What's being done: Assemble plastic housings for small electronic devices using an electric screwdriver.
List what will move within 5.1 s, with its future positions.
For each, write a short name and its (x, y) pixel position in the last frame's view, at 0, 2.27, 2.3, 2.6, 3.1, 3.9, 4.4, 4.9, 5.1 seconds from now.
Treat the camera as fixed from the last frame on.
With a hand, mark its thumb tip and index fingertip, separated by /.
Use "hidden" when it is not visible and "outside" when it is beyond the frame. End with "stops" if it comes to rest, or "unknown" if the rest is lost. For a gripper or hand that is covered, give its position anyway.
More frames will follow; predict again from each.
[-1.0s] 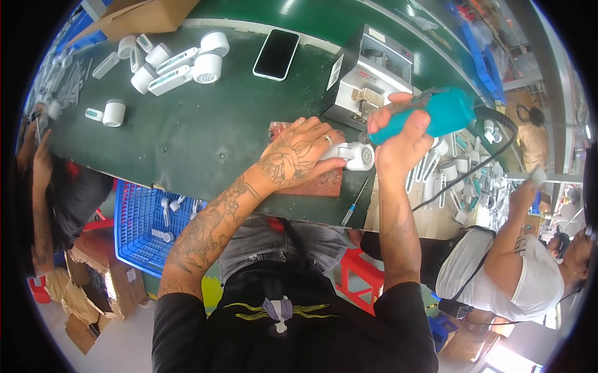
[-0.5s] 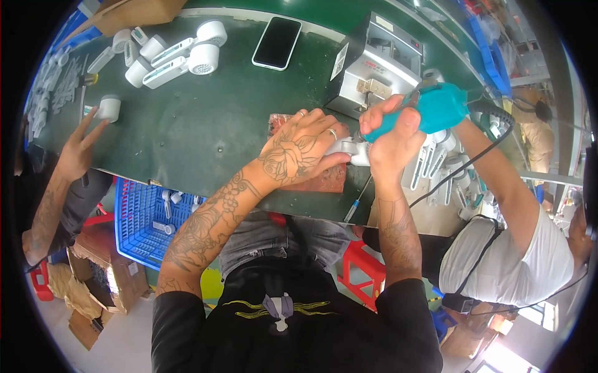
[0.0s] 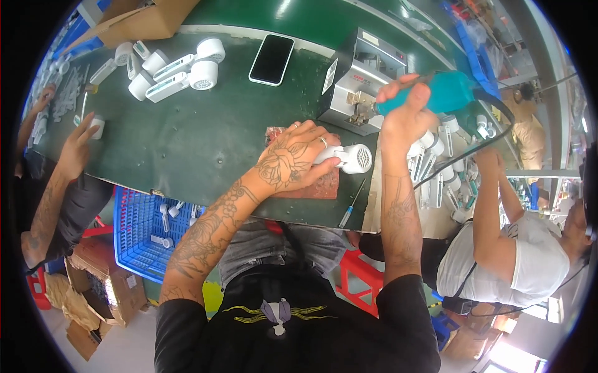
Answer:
teal electric screwdriver: (428, 96) (420, 260) (421, 262) (426, 249) (447, 153) (421, 126) (411, 129) (421, 96) (416, 94)
white handheld fan housing: (344, 158) (90, 118) stops
white handheld fan housing: hidden (415, 157) (414, 157) (418, 171) (366, 169) (350, 164) stops
left hand: (333, 163)/(336, 143) (413, 177)/(396, 159) (412, 174)/(396, 155) (379, 175)/(379, 159) (338, 157)/(338, 149) (338, 157)/(340, 150) (339, 157)/(337, 153) (336, 159)/(338, 150) (336, 161)/(339, 150)
right hand: (422, 80)/(403, 79) (416, 276)/(396, 238) (416, 279)/(397, 240) (423, 263)/(402, 229) (459, 154)/(423, 116) (419, 120)/(390, 108) (410, 126)/(380, 123) (414, 82)/(395, 80) (410, 84)/(391, 85)

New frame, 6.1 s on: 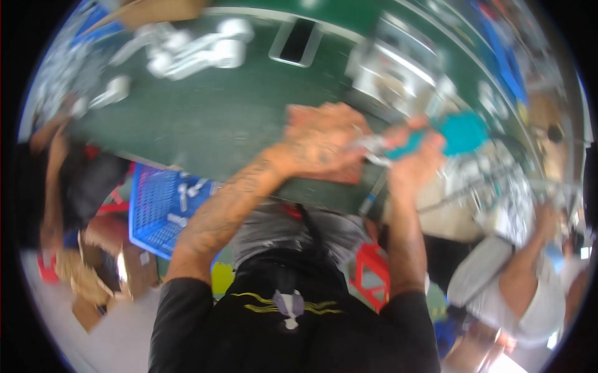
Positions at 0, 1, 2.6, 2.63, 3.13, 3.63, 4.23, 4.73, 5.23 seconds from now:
teal electric screwdriver: (439, 138) (411, 197) (470, 99) (467, 94) (459, 112) (438, 118) (459, 88) (456, 113) (441, 114)
white handheld fan housing: (372, 147) (128, 98) stops
left hand: (360, 154)/(365, 136) (179, 105)/(181, 81) (365, 154)/(367, 133) (366, 155)/(368, 134) (367, 154)/(372, 127) (366, 154)/(371, 126) (367, 155)/(368, 129) (367, 153)/(371, 126) (369, 154)/(366, 130)
right hand: (434, 133)/(411, 126) (405, 200)/(395, 163) (482, 106)/(444, 81) (475, 97)/(440, 77) (461, 102)/(424, 88) (438, 111)/(408, 102) (458, 76)/(432, 70) (459, 105)/(423, 92) (438, 110)/(408, 105)

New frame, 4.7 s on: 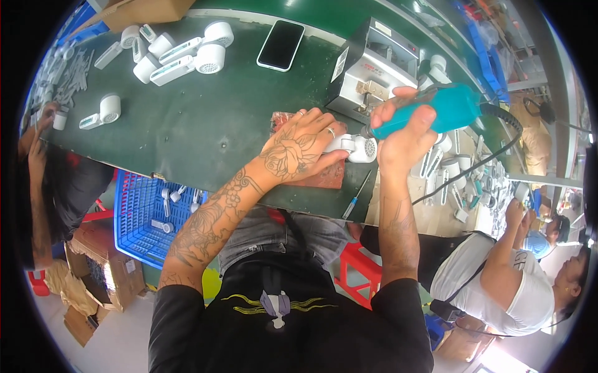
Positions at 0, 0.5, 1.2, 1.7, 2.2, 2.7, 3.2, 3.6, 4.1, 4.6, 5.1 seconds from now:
teal electric screwdriver: (429, 111) (414, 112) (428, 88) (425, 132) (418, 138) (428, 224) (402, 214) (392, 224) (401, 196) (411, 201) (427, 227)
white handheld fan housing: (350, 147) (347, 149) (351, 149) (347, 147) (347, 148) (329, 159) (169, 123) (153, 121) (107, 109) stops
left hand: (341, 154)/(344, 127) (343, 156)/(339, 131) (337, 150)/(342, 131) (338, 150)/(340, 129) (340, 152)/(342, 133) (309, 172)/(314, 152) (165, 141)/(157, 128) (145, 139)/(138, 125) (266, 199)/(272, 182) (313, 218)/(326, 217) (364, 148)/(357, 144)
right hand: (432, 104)/(395, 92) (411, 110)/(380, 105) (423, 77)/(401, 73) (426, 132)/(388, 110) (417, 138)/(384, 125) (444, 247)/(408, 202) (413, 229)/(380, 193) (405, 238)/(372, 200) (449, 218)/(396, 168) (466, 210)/(420, 173) (461, 245)/(417, 213)

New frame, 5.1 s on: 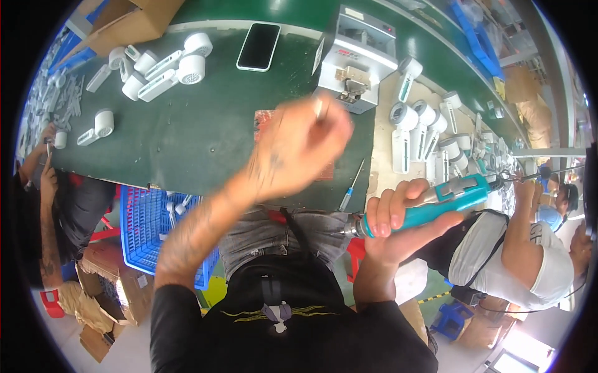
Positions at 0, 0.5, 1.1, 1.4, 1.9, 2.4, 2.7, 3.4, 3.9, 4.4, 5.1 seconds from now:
teal electric screwdriver: (425, 206) (442, 226) (434, 187) (428, 78) (406, 67) (394, 82) (396, 82) (404, 63) (404, 102) (400, 112) (427, 211)
white handheld fan housing: (402, 132) (403, 127) (358, 139) (335, 131) (337, 128) (333, 128) (332, 125) (331, 124) (330, 124) (320, 130) (92, 106)
left hand: (345, 129)/(338, 126) (417, 147)/(397, 123) (339, 149)/(338, 134) (321, 137)/(324, 118) (329, 139)/(329, 115) (331, 140)/(326, 119) (332, 138)/(327, 115) (323, 132)/(328, 114) (325, 136)/(331, 115) (316, 145)/(324, 126) (267, 122)/(264, 105)
right hand: (466, 223)/(412, 192) (455, 246)/(408, 208) (449, 198)/(403, 172) (437, 71)/(397, 57) (402, 52)/(373, 57) (389, 73)/(363, 77) (389, 73)/(364, 81) (400, 53)/(374, 58) (395, 99)/(363, 94) (412, 118)/(376, 102) (432, 228)/(401, 189)

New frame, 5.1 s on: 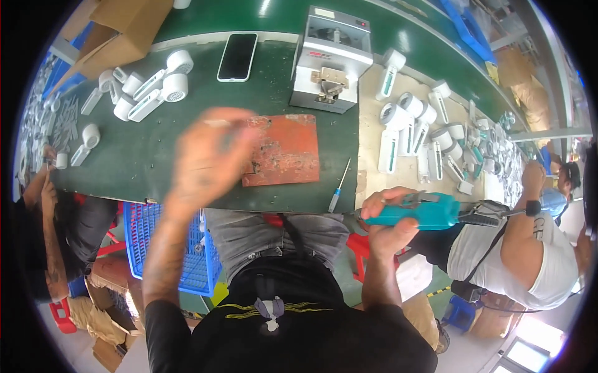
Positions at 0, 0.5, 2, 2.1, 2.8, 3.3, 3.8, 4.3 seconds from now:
teal electric screwdriver: (414, 212) (415, 219) (379, 56) (380, 56) (375, 90) (394, 70) (380, 69) (378, 113)
white handheld fan housing: (391, 132) (396, 131) (318, 144) (318, 143) stops
left hand: (248, 135)/(245, 120) (387, 148)/(375, 130) (314, 151)/(314, 132) (315, 153)/(315, 132) (314, 152)/(313, 125) (313, 148)/(310, 125) (304, 144)/(308, 126) (310, 148)/(314, 129)
right hand: (418, 230)/(388, 191) (404, 230)/(390, 198) (367, 42)/(350, 50) (368, 43)/(350, 52) (359, 84)/(344, 89) (388, 51)/(364, 57) (371, 54)/(346, 61) (366, 108)/(347, 109)

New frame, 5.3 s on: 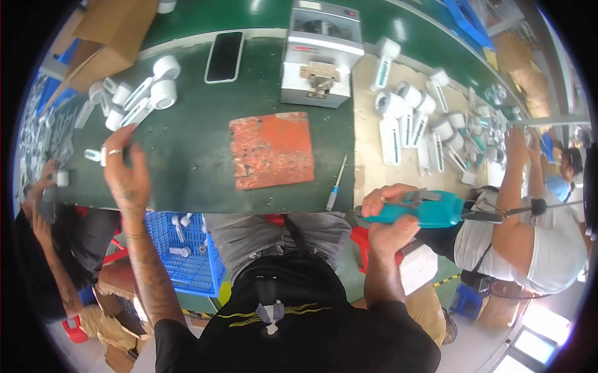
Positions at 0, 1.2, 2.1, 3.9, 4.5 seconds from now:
teal electric screwdriver: (416, 209) (406, 77) (364, 79) (373, 107) (437, 193)
white handheld fan housing: (391, 122) (318, 145) (310, 141) (308, 141) (252, 169)
left hand: (132, 146)/(134, 126) (309, 152)/(307, 130) (311, 150)/(306, 124) (307, 146)/(308, 123) (245, 171)/(256, 151)
right hand: (416, 226)/(387, 190) (406, 65)/(366, 57) (352, 69)/(332, 77) (361, 105)/(341, 105) (470, 220)/(416, 164)

